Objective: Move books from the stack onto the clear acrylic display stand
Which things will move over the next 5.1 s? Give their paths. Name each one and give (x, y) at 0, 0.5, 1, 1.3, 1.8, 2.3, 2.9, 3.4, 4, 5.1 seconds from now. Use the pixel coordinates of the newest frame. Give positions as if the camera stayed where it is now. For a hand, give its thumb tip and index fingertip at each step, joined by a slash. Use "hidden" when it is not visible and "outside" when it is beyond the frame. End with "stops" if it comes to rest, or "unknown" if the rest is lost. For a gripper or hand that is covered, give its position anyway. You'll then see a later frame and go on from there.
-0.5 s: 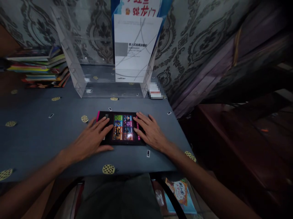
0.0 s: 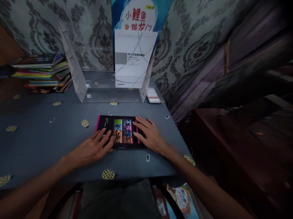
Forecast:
pink and purple book with black back cover: (121, 131) (123, 122) (118, 111) (121, 128) (121, 131) (120, 130) (120, 129) (121, 129) (120, 130) (104, 130)
left hand: (111, 147)/(113, 138) (104, 129)/(105, 131) (101, 109)/(99, 119) (105, 123)/(99, 131) (108, 115)/(110, 115) (109, 116)/(110, 115) (108, 116)/(110, 115) (108, 116)/(110, 115) (109, 116)/(110, 115) (125, 132)/(121, 127)
right hand: (134, 132)/(132, 123) (141, 125)/(137, 120) (133, 109)/(130, 110) (128, 120)/(134, 124) (113, 122)/(109, 116) (128, 116)/(124, 111) (127, 142)/(121, 129) (109, 174)/(102, 156) (127, 120)/(124, 111) (132, 116)/(126, 118)

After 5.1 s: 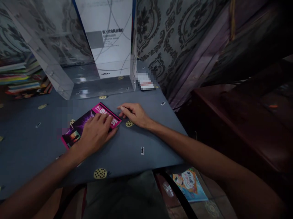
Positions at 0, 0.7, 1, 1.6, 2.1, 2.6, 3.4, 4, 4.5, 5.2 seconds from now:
pink and purple book with black back cover: (92, 128) (92, 128) (92, 132) (94, 127) (96, 122) (96, 123) (96, 123) (98, 123) stops
left hand: (116, 127)/(111, 122) (115, 125)/(113, 124) (109, 127)/(108, 122) (90, 127)/(91, 118) (92, 143)/(96, 123) (92, 144)/(97, 133) (93, 146)/(97, 134) (93, 140)/(96, 133) (93, 134)/(98, 125) (94, 108)/(97, 104)
right hand: (120, 108)/(115, 112) (121, 106)/(116, 111) (117, 115)/(120, 122) (117, 113)/(114, 114) (118, 110)/(117, 111) (109, 124)/(106, 124) (102, 155)/(98, 157) (108, 122)/(106, 117) (104, 132)/(109, 110) (103, 137)/(108, 113)

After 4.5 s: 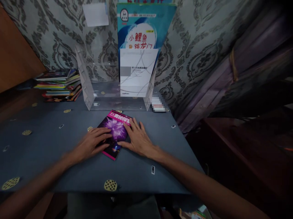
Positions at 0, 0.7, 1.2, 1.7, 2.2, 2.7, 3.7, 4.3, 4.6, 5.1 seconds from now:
pink and purple book with black back cover: (114, 133) (113, 133) (112, 131) (112, 131) (113, 133) (112, 134) (121, 125) (123, 116) stops
left hand: (108, 144)/(113, 136) (111, 120)/(113, 116) (125, 138)/(125, 124) (125, 137)/(126, 125) (117, 127)/(116, 119) (110, 116)/(108, 113) (106, 114)/(111, 108) (106, 114)/(112, 112) (107, 115)/(106, 116) (113, 126)/(110, 126)
right hand: (117, 143)/(123, 124) (116, 148)/(123, 126) (134, 126)/(127, 122) (137, 124)/(130, 119) (127, 134)/(128, 126) (117, 149)/(115, 141) (136, 124)/(131, 125) (141, 122)/(138, 127) (141, 119)/(138, 125) (138, 123)/(133, 122)

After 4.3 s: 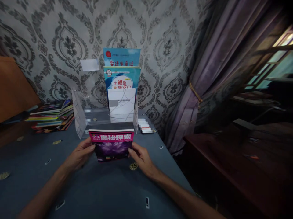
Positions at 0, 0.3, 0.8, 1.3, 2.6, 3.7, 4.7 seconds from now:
pink and purple book with black back cover: (112, 144) (112, 144) (112, 143) (112, 144) (116, 106) (122, 103) (122, 108)
left hand: (96, 145)/(102, 140) (97, 145)/(96, 145) (103, 155)/(100, 156) (105, 158)/(102, 159) (106, 115)/(107, 111) (110, 107)/(111, 109) (110, 111)/(109, 111)
right hand: (128, 148)/(126, 153) (128, 146)/(127, 151) (127, 150)/(122, 149) (127, 150)/(124, 151) (132, 113)/(130, 109) (133, 107)/(131, 104) (133, 109)/(131, 110)

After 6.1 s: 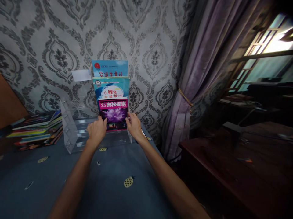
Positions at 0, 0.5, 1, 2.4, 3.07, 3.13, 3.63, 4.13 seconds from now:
left hand: (105, 119)/(100, 121) (105, 119)/(100, 121) (106, 120)/(102, 121) (103, 122)/(100, 121) (46, 126)/(40, 122) (45, 126)/(37, 122) (46, 126)/(40, 121) (46, 123)/(44, 124)
right hand: (126, 118)/(125, 112) (126, 118)/(124, 112) (128, 117)/(124, 112) (122, 120)/(116, 118) (88, 176)/(78, 178) (87, 176)/(78, 178) (89, 175)/(80, 176) (87, 177)/(81, 176)

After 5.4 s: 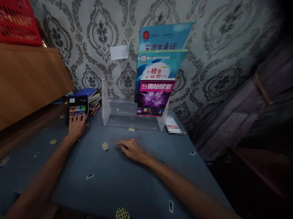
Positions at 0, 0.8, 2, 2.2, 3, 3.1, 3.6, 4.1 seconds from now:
black book with blue trim: (78, 108) (80, 131) (121, 152) (142, 160) (151, 162) (150, 162) (155, 167) (145, 172)
left hand: (83, 123)/(86, 115) (84, 138)/(89, 134) (105, 146)/(102, 142) (122, 155)/(119, 151) (134, 156)/(135, 151) (134, 156)/(134, 151) (143, 185)/(143, 168) (129, 158)/(133, 153)
right hand: (121, 146)/(114, 146) (121, 146)/(113, 145) (140, 142)/(136, 138) (148, 143)/(144, 141) (143, 159)/(139, 146) (147, 157)/(145, 145) (162, 162)/(161, 151) (159, 188)/(161, 190)

